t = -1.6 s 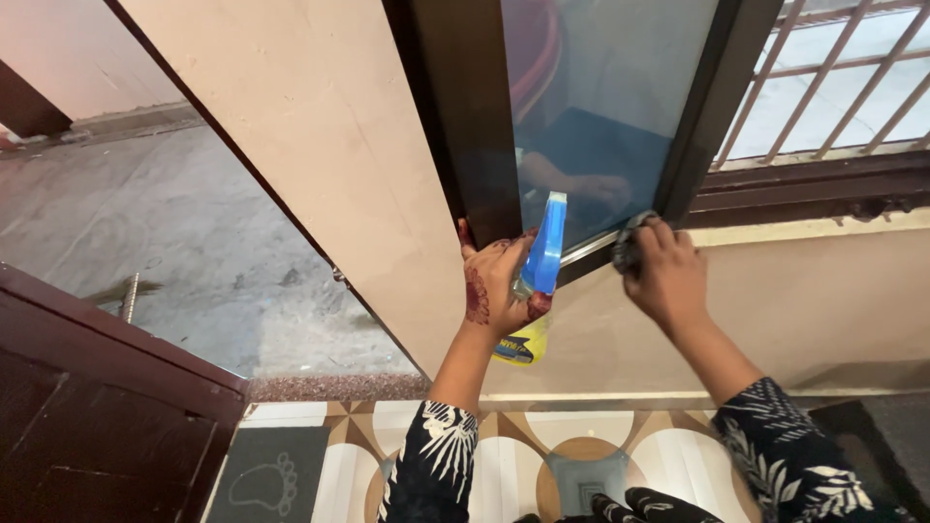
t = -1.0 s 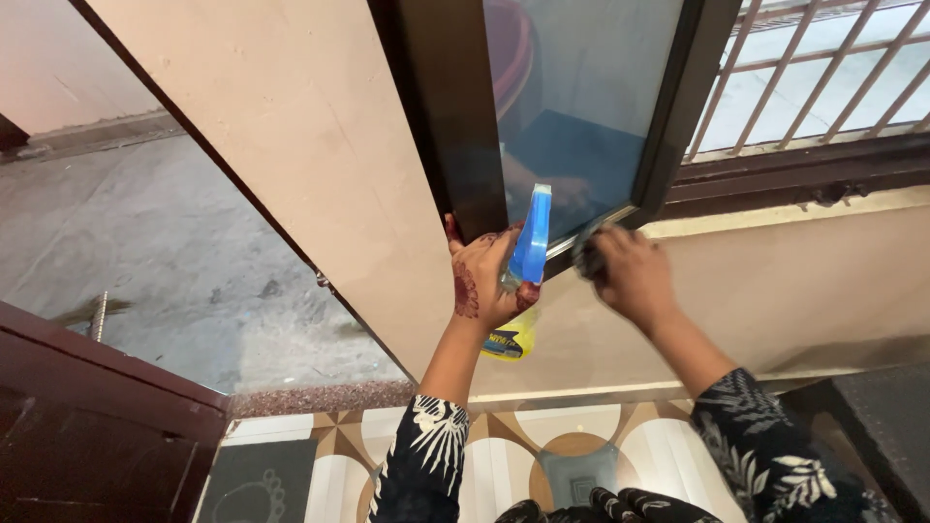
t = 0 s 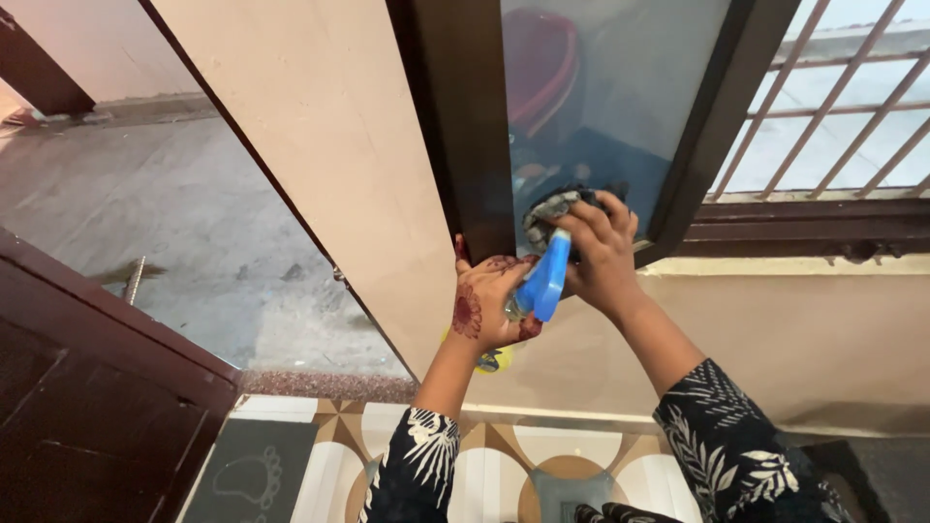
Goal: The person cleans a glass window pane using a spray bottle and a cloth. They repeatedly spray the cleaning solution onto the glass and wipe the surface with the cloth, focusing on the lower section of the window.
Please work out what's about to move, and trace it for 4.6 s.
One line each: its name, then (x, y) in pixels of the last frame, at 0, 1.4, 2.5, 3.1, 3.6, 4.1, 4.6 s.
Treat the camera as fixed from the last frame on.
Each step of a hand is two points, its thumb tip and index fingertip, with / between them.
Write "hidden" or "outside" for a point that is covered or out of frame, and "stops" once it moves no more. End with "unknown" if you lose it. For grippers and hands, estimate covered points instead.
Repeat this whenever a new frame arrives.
dark grey checked cloth: (561, 221) (601, 275) (605, 175) (593, 175) (560, 198) (638, 141) (614, 271)
left hand: (546, 318)/(531, 263) (553, 296)/(530, 281) (533, 303)/(535, 265) stops
right hand: (555, 253)/(554, 222) (600, 302)/(592, 265) (598, 211)/(599, 164) (586, 203)/(583, 158) (561, 226)/(533, 207) (626, 186)/(634, 129) (617, 298)/(606, 264)

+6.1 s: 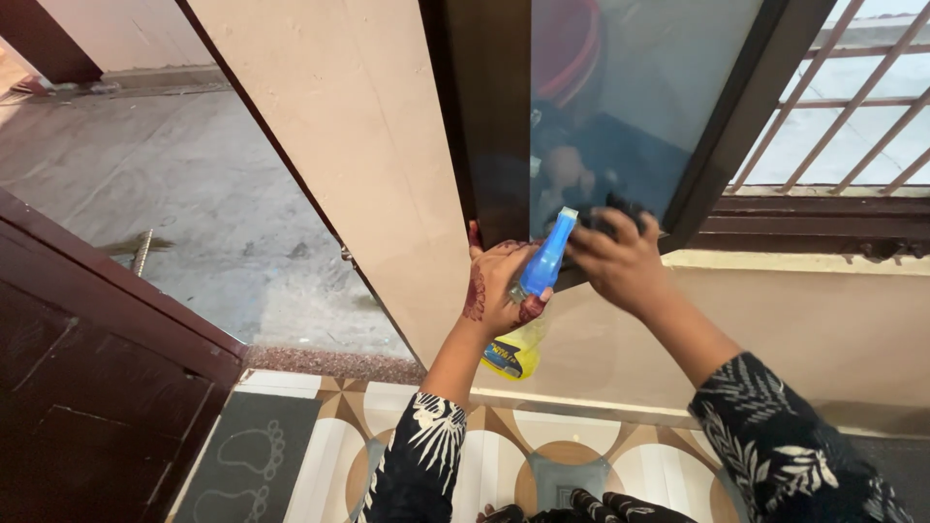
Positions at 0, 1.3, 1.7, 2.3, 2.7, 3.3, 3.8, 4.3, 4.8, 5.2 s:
spray bottle with blue nozzle and yellow liquid: (527, 298) (530, 301) (530, 298) (532, 302) (531, 298) (540, 273) (547, 280) stops
dark grey checked cloth: (607, 228) (659, 175) (611, 236) (596, 261) (614, 262) (661, 260) (630, 153) (640, 256) (590, 184) (609, 253)
left hand: (552, 290)/(544, 252) (552, 292)/(545, 253) (552, 291)/(544, 252) (555, 296)/(546, 254) (557, 290)/(543, 252) (556, 260)/(534, 205) (568, 265)/(552, 217) (570, 268)/(550, 221) stops
right hand: (589, 260)/(566, 248) (644, 214)/(662, 165) (617, 256)/(596, 237) (583, 280)/(566, 263) (612, 288)/(611, 246) (665, 287)/(667, 244) (623, 199)/(630, 158) (648, 277)/(636, 248) (587, 226)/(566, 194) (619, 279)/(589, 267)

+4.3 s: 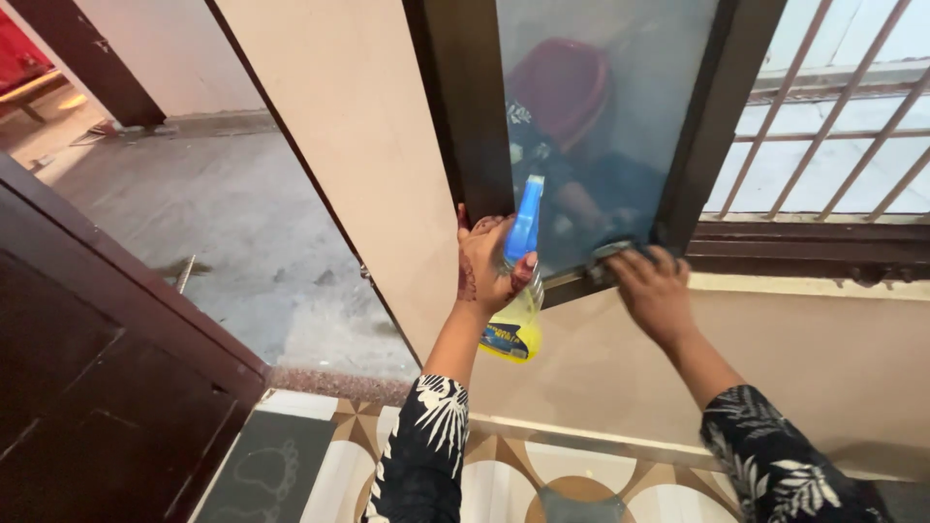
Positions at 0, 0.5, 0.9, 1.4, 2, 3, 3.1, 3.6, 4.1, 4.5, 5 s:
dark grey checked cloth: (616, 261) (564, 191) (590, 260) (554, 292) (629, 256) (689, 161) (678, 118) (570, 265) (635, 210) (571, 177) (573, 270)
right hand: (625, 282)/(612, 253) (563, 229)/(542, 198) (600, 284)/(572, 272) (539, 320)/(548, 280) (622, 275)/(633, 242) (677, 202)/(700, 149) (660, 170)/(673, 112) (558, 292)/(544, 267) (637, 244)/(637, 198) (572, 226)/(554, 181) (564, 295)/(544, 280)

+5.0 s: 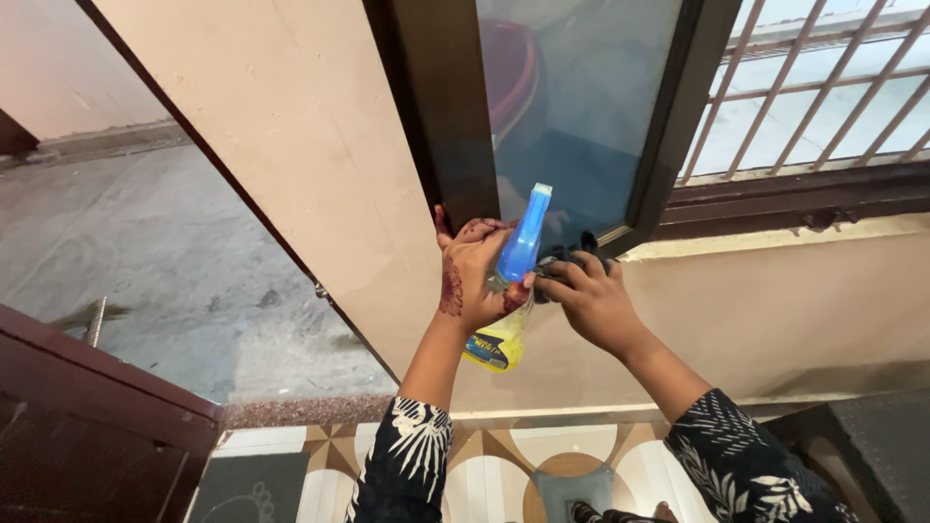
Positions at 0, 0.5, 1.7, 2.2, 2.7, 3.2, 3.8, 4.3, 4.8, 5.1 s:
dark grey checked cloth: (567, 267) (635, 153) (620, 103) (568, 264) (626, 155) (561, 255) (601, 256) (556, 283) stops
right hand: (561, 294)/(539, 282) (630, 196)/(638, 135) (611, 148)/(624, 93) (567, 289)/(542, 278) (623, 188)/(637, 131) (551, 282)/(531, 268) (603, 281)/(600, 241) (566, 306)/(547, 273) (558, 305)/(543, 273) (567, 297)/(548, 269)

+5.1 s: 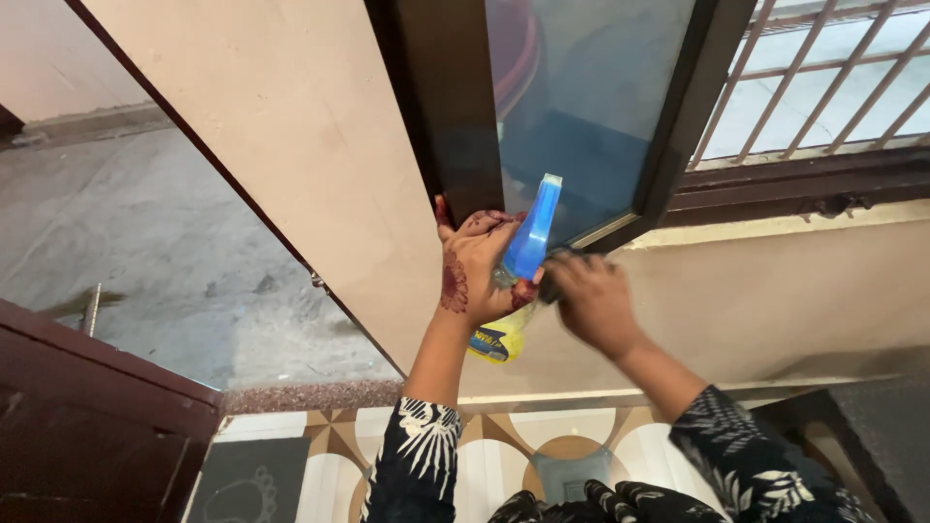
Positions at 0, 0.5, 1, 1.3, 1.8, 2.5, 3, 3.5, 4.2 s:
dark grey checked cloth: (557, 275) (565, 275) (628, 219) (698, 54) (646, 217) (603, 151) (581, 230) (550, 153) (623, 224)
right hand: (571, 291)/(552, 262) (573, 294)/(564, 262) (638, 238)/(631, 201) (664, 102)/(723, 29) (614, 245)/(661, 204) (593, 203)/(606, 135) (569, 262)/(571, 217) (556, 196)/(532, 148) (605, 258)/(630, 207)

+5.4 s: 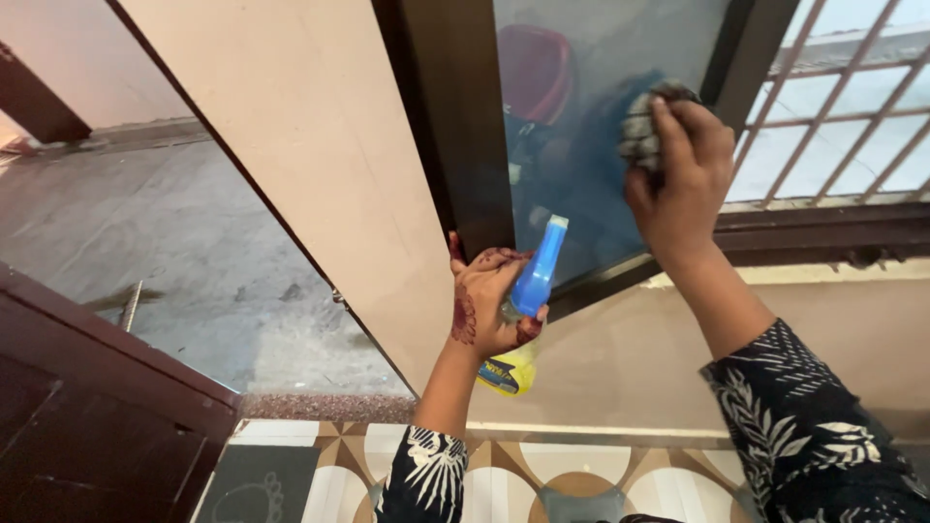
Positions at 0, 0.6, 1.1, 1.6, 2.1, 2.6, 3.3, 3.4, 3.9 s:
dark grey checked cloth: (654, 128) (578, 288) (547, 147) (566, 269) (597, 294) (577, 300) (643, 270) (620, 281) (580, 299)
right hand: (637, 173)/(653, 116) (566, 326)/(552, 308) (553, 192)/(531, 142) (551, 303)/(543, 282) (599, 310)/(590, 280) (577, 324)/(569, 291) (638, 293)/(641, 257) (617, 306)/(619, 265) (580, 322)/(571, 293)

